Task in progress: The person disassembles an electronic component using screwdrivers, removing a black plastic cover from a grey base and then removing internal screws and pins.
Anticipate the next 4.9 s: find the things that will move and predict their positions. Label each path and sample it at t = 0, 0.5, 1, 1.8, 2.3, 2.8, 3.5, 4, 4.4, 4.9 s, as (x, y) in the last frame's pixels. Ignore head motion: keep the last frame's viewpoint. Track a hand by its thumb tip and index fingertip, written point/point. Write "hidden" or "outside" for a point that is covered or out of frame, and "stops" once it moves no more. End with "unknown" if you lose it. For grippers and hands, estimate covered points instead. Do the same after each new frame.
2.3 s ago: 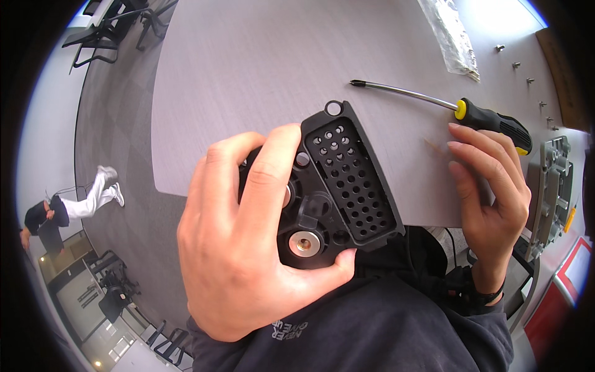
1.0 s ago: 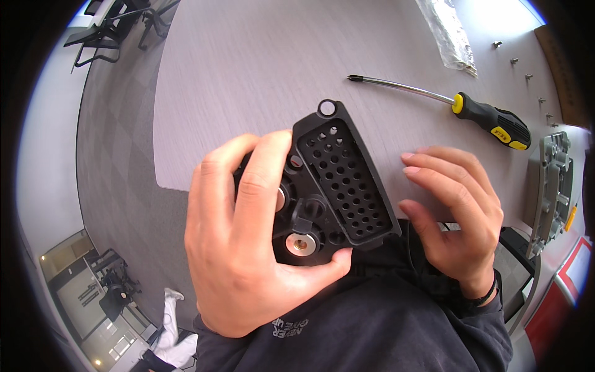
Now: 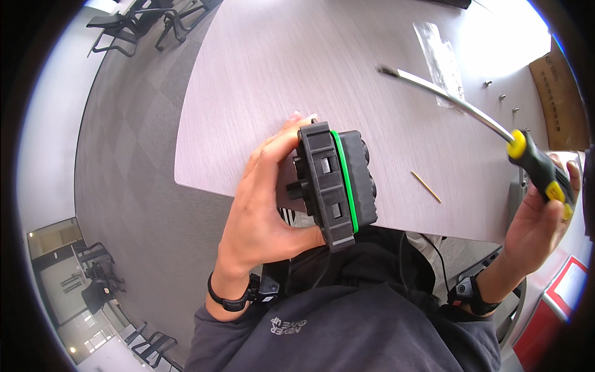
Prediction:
black plastic connector housing with green seal: (337, 184) (326, 164) (314, 166) stops
large black and yellow screwdriver: (517, 144) (527, 208) (521, 232) (508, 260) (498, 241) (488, 250) (473, 226) (425, 95) (403, 68) (405, 73)
small yellow screwdriver: (556, 234) (556, 234) (556, 234) (556, 234) (556, 234) (556, 234) (556, 234) (558, 231) (563, 229) (484, 287)
left hand: (333, 227)/(301, 132) (320, 225)/(297, 116) (321, 209)/(294, 145) (354, 273)/(340, 273) (360, 278)/(370, 271) (372, 297)/(369, 292) (397, 294)/(395, 300) (435, 170)/(436, 202) (419, 126)/(442, 152) (410, 152)/(435, 162)

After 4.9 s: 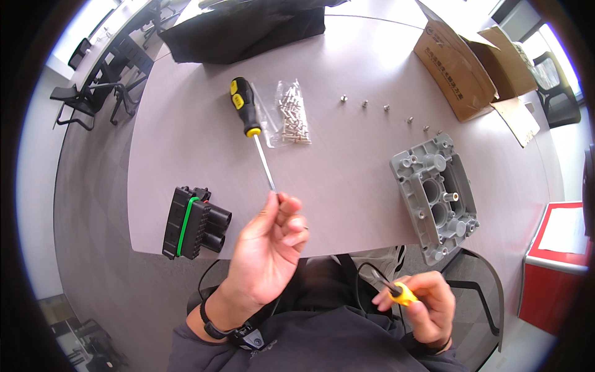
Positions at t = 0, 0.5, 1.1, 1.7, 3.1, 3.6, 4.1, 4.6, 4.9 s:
black plastic connector housing with green seal: (193, 224) (193, 224) (195, 224) (205, 232) stops
large black and yellow screwdriver: (253, 130) (270, 125) stops
small yellow screwdriver: (396, 291) (420, 261) (259, 266) (227, 262) (172, 236) (173, 241) (184, 244) stops
left hand: (265, 194)/(284, 195) (327, 318)/(350, 307) (225, 248)/(184, 199) (205, 247)/(210, 208) (210, 238)/(210, 210) (211, 236)/(213, 209) (212, 236)/(212, 211) (212, 240)/(211, 213) (212, 243)/(211, 214)
right hand: (408, 302)/(405, 286) (435, 303)/(431, 259) (376, 296)/(341, 316) (263, 358)/(266, 328) (146, 259)/(221, 299) (157, 297)/(231, 309) (168, 304)/(237, 318) (163, 308)/(234, 322) (137, 330)/(207, 339)

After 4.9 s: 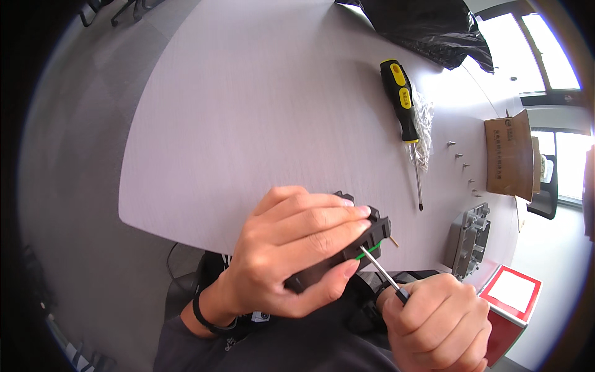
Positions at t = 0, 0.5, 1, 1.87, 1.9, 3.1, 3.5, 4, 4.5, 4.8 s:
black plastic connector housing with green seal: (346, 249) (356, 241) (355, 241) (335, 248) (335, 249) (332, 237) (331, 236) (312, 220) (309, 226) (327, 239)
small yellow screwdriver: (403, 296) (407, 301) (406, 299) (394, 298) (395, 298) (405, 310) (405, 306) (373, 297) (381, 294) (384, 271)
left hand: (342, 262)/(355, 227) (345, 266)/(359, 235) (348, 263)/(361, 233) (342, 266)/(347, 217) (341, 267)/(346, 217) (337, 271)/(320, 176) (302, 282)/(316, 180) (227, 229)/(294, 168) (194, 233)/(303, 169) (313, 288)/(323, 179)
right hand: outside/(433, 370) (485, 364)/(455, 357) outside/(449, 363) (432, 360)/(408, 349) (433, 360)/(408, 349) (445, 365)/(409, 352) (442, 353)/(410, 351) (418, 357)/(384, 341) (433, 351)/(386, 338) (377, 293)/(399, 265)

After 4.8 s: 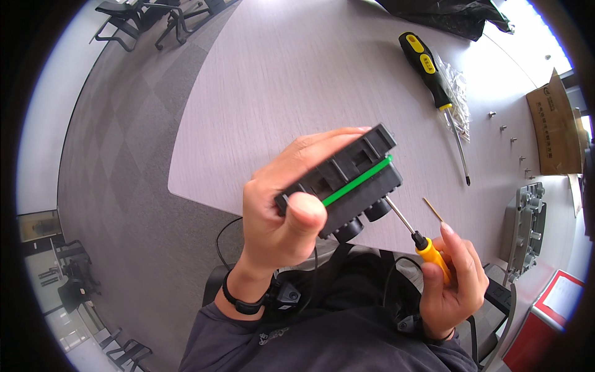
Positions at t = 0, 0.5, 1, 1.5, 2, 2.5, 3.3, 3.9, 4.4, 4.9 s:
black plastic connector housing with green seal: (344, 182) (350, 191) (353, 188) (355, 189) (357, 190) (353, 187) (356, 184) (364, 182) (366, 180) (384, 191)
small yellow screwdriver: (425, 246) (417, 247) (416, 248) (418, 244) (420, 247) (416, 247) (399, 248) (410, 243) (403, 230) (414, 236)
left hand: (308, 209)/(348, 136) (339, 184)/(364, 145) (340, 184)/(353, 144) (349, 194)/(353, 142) (351, 198)/(362, 146) (350, 187)/(361, 141) (357, 167)/(356, 153) (366, 161)/(361, 143) (362, 166)/(362, 142) (380, 178)/(380, 154)
right hand: (417, 274)/(443, 239) (402, 249)/(414, 234) (397, 249)/(407, 234) (402, 242)/(407, 237) (403, 241)/(405, 240) (399, 242)/(399, 242) (389, 257)/(386, 241) (399, 250)/(401, 238) (395, 240)/(401, 234) (408, 245)/(415, 238)

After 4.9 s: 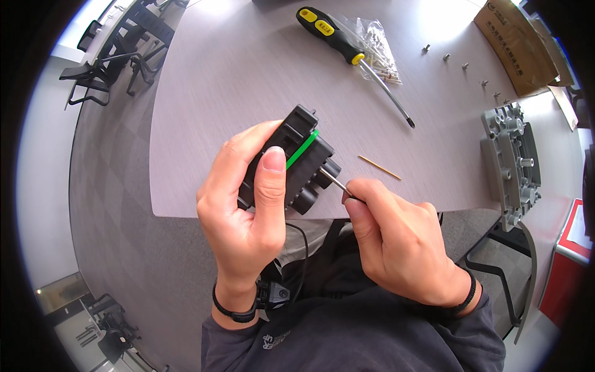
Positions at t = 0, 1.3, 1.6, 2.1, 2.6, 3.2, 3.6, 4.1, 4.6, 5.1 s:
black plastic connector housing with green seal: (291, 161) (292, 152) (292, 152) (292, 152) (292, 152) (292, 152) (266, 159) (204, 210) (189, 243) (184, 248)
large black and yellow screwdriver: (357, 59) (357, 59) (355, 55) (80, 124) (94, 152) (209, 164) (219, 212) (239, 229) (113, 309) (174, 316)
small yellow screwdriver: (353, 197) (352, 184) (347, 184) (351, 182) (350, 178) (361, 175) (296, 111) (165, 162) (170, 232) (167, 248)
left hand: (276, 151)/(276, 130) (308, 23)/(263, 47) (323, 6)/(304, 34) unknown
right hand: (349, 209)/(355, 200) (355, 199)/(360, 195) (351, 198)/(354, 193) (351, 194)/(357, 190) (354, 191)/(359, 187) (352, 176)/(356, 176) (313, 120)/(328, 106) (165, 168)/(146, 148) (141, 215)/(148, 199) (195, 290)/(169, 227)

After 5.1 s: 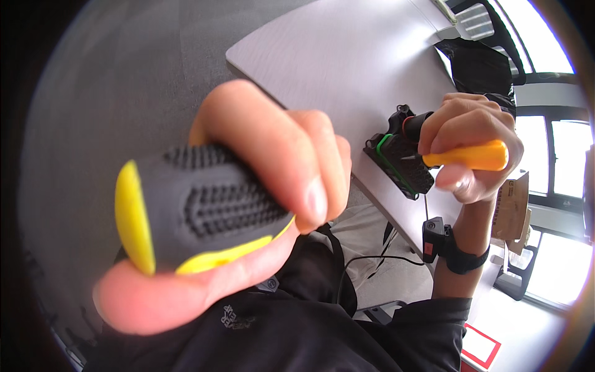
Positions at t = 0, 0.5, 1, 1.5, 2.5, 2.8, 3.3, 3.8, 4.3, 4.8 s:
black plastic connector housing with green seal: (402, 156) (370, 144) (371, 128) (412, 136) (403, 210) (392, 198) (410, 171) (398, 180) (406, 152) (366, 112)
large black and yellow screwdriver: (251, 200) (176, 198) (263, 110) (231, 61) (355, 37) (476, 90) (341, 17) (340, 51) (343, 56) (329, 54)
small yellow screwdriver: (441, 158) (418, 146) (420, 107) (460, 124) (446, 207) (438, 209) (432, 206) (436, 203) (424, 176) (393, 142)
left hand: (121, 351)/(301, 188) (92, 266)/(164, 183) (312, 115)/(288, 106) (265, 53)/(253, 45) outside (522, 26)/(501, 41) outside (390, 3)/(352, 38) (386, 8)/(352, 46) (395, 10)/(355, 48)
right hand: (417, 198)/(438, 147) (449, 136)/(427, 128) (405, 102)/(406, 94) (476, 105)/(448, 118) (456, 189)/(432, 204) (442, 185)/(420, 203) (432, 163)/(418, 186) (440, 176)/(417, 201) (413, 154)/(430, 180) (394, 132)/(407, 161)

